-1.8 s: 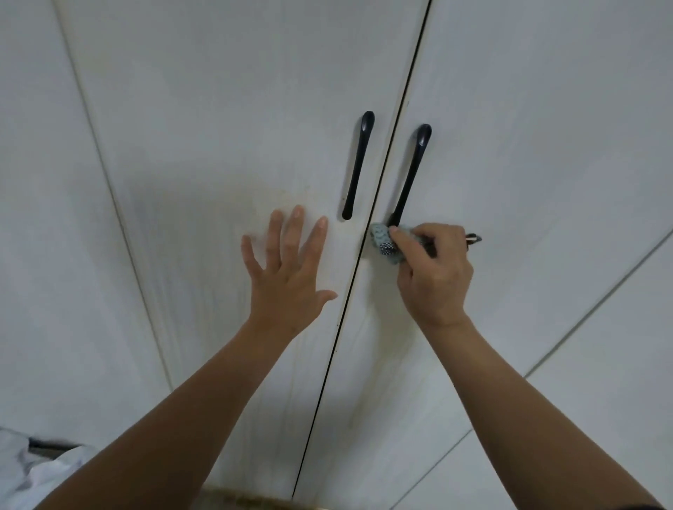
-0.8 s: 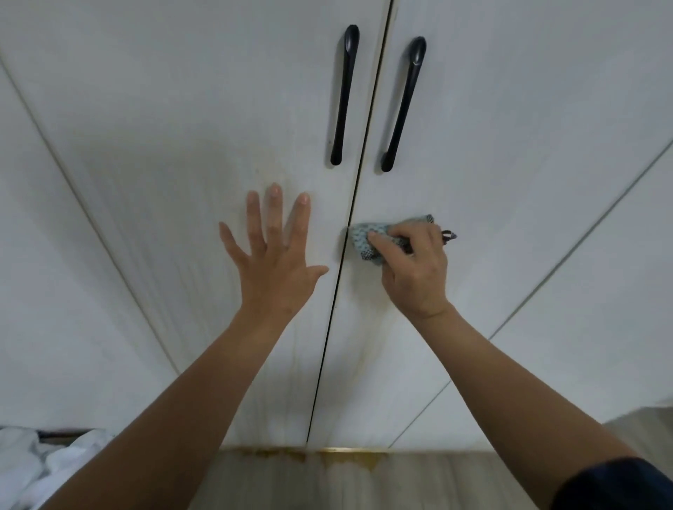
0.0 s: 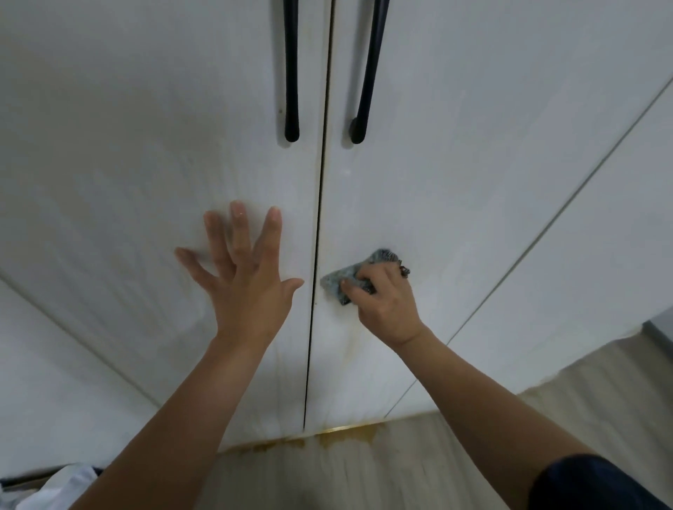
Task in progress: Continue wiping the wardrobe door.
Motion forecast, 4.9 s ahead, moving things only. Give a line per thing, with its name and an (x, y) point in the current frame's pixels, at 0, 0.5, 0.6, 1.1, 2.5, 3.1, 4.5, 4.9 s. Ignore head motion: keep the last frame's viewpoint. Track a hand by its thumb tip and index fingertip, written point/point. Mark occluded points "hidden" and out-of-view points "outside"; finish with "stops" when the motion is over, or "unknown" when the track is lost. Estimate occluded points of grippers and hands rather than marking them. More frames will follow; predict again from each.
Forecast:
blue-gray scrubbing cloth with black loop: (357, 277) (415, 219) (403, 244) (467, 213) (468, 287) (456, 302) (467, 284) (410, 311)
left hand: (299, 279)/(267, 208) (302, 312)/(276, 237) (304, 314)/(279, 236) (313, 305)/(283, 218) (307, 307)/(287, 224) (318, 334)/(290, 279) (318, 353)/(306, 312) (317, 351)/(306, 312)
right hand: (360, 275)/(349, 280) (431, 217)/(409, 219) (417, 239)/(400, 241) (483, 219)/(466, 210) (485, 299)/(472, 284) (463, 318)/(457, 298) (471, 295)/(471, 280) (422, 315)/(419, 311)

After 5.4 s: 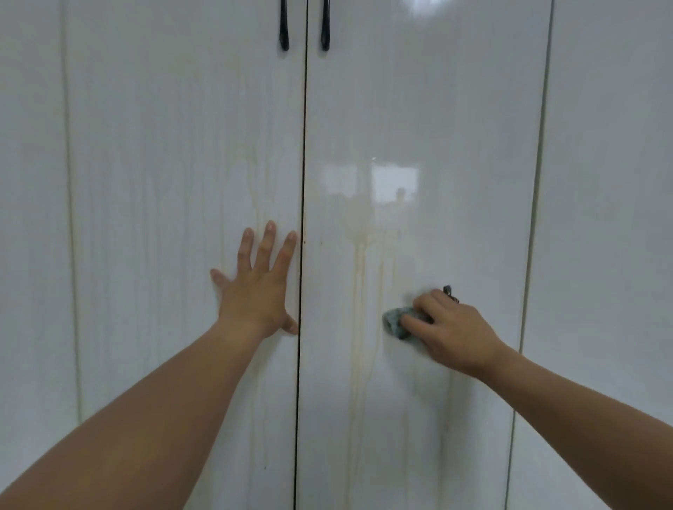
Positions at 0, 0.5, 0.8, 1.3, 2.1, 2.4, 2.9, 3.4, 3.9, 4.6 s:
blue-gray scrubbing cloth with black loop: (405, 321) (390, 295) (434, 216) (418, 208) (354, 244) (385, 162) (324, 203) (326, 214) (309, 253) (332, 290)
right hand: (417, 322)/(412, 316) (408, 303)/(399, 288) (441, 231)/(439, 212) (425, 223)/(422, 203) (368, 245)/(363, 233) (394, 180)/(388, 165) (336, 210)/(327, 201) (341, 214)/(329, 203) (315, 241)/(300, 234) (348, 291)/(337, 280)

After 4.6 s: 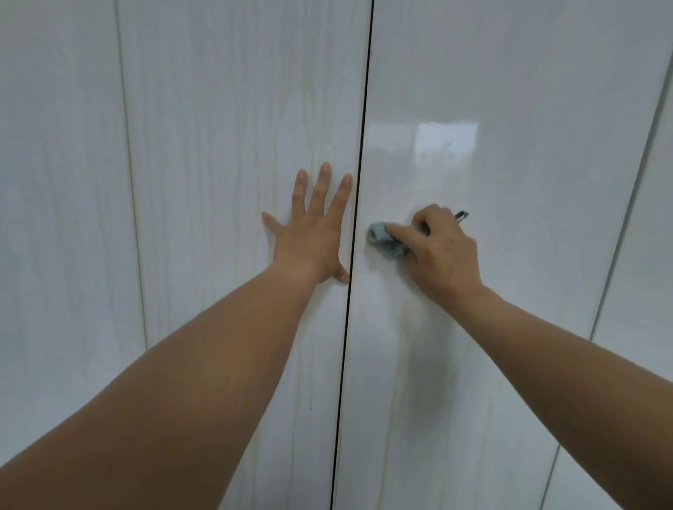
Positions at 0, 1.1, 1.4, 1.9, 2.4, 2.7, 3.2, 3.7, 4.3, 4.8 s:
blue-gray scrubbing cloth with black loop: (389, 240) (453, 249) (485, 217) (515, 255) (576, 274) (543, 310) (551, 300) (511, 299) (465, 305) (460, 288)
left hand: (350, 282)/(341, 174) (353, 283)/(344, 173) (354, 284)/(344, 173) (357, 287)/(347, 172) (359, 287)/(348, 170) (359, 286)/(347, 172) (360, 284)/(348, 174) (342, 327)/(328, 229) (342, 362)/(330, 262) (338, 360)/(328, 263)
right hand: (407, 242)/(395, 230) (476, 248)/(463, 232) (505, 219)/(494, 205) (533, 267)/(524, 244) (592, 297)/(586, 267) (554, 334)/(547, 309) (556, 324)/(556, 292) (518, 320)/(518, 292) (475, 325)/(470, 298) (472, 313)/(461, 278)

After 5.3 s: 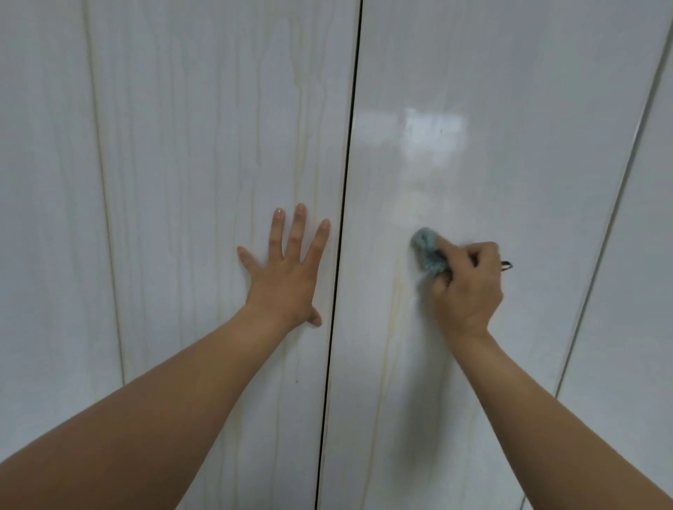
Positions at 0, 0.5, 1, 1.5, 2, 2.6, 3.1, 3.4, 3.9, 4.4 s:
blue-gray scrubbing cloth with black loop: (431, 253) (419, 236) (379, 227) (363, 255) (374, 255) (409, 271) (443, 260) (458, 294) (494, 314) (528, 334)
right hand: (446, 272)/(432, 243) (437, 259)/(422, 229) (398, 241)/(381, 220) (381, 256)/(366, 247) (392, 253)/(376, 246) (429, 272)/(414, 257) (467, 262)/(453, 244) (477, 287)/(465, 275) (513, 312)/(503, 296) (544, 353)/(536, 323)

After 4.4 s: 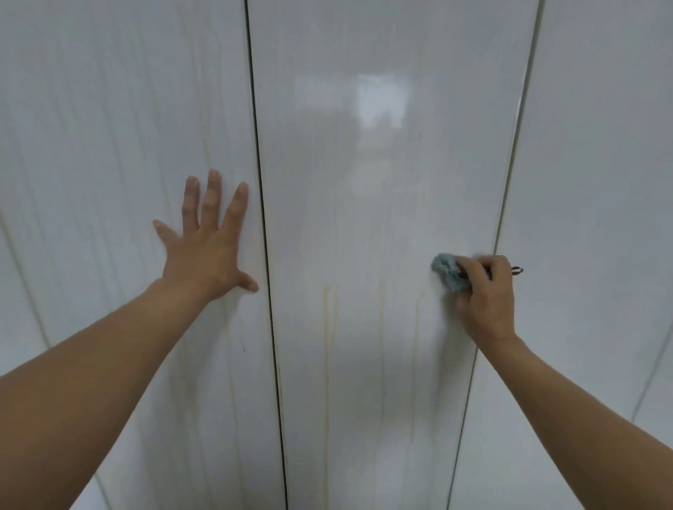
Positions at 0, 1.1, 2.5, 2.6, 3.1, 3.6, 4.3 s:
blue-gray scrubbing cloth with black loop: (453, 272) (462, 267) (346, 311) (346, 307) (322, 324) (281, 338) (283, 353)
left hand: (266, 296)/(240, 179) (277, 386)/(251, 298) (272, 413)/(247, 342) (269, 415)/(246, 342) (274, 413)/(245, 339) (274, 409)/(244, 340) (278, 430)/(257, 374)
right hand: (468, 287)/(459, 261) (474, 287)/(470, 262) (363, 323)/(352, 300) (364, 317)/(353, 291) (336, 322)/(327, 306) (284, 334)/(288, 323) (295, 347)/(287, 339)

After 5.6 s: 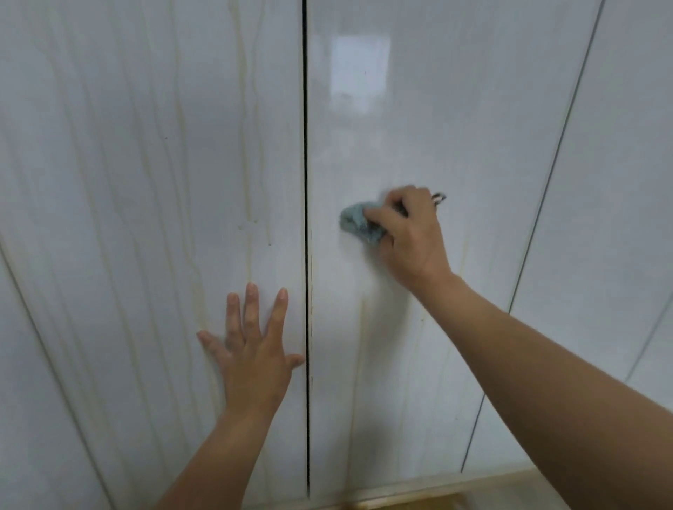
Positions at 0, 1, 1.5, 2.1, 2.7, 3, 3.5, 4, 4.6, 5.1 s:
blue-gray scrubbing cloth with black loop: (364, 222) (416, 158) (433, 216) (476, 173) (456, 264) (480, 229) (490, 247) (484, 311) (480, 330) (473, 354)
right hand: (376, 219)/(371, 218) (437, 157)/(425, 157) (456, 223)/(443, 207) (504, 181)/(485, 164) (478, 274)/(464, 263) (509, 231)/(495, 218) (515, 254)/(497, 243) (497, 334)/(485, 313) (490, 349)/(482, 333) (485, 372)/(477, 359)

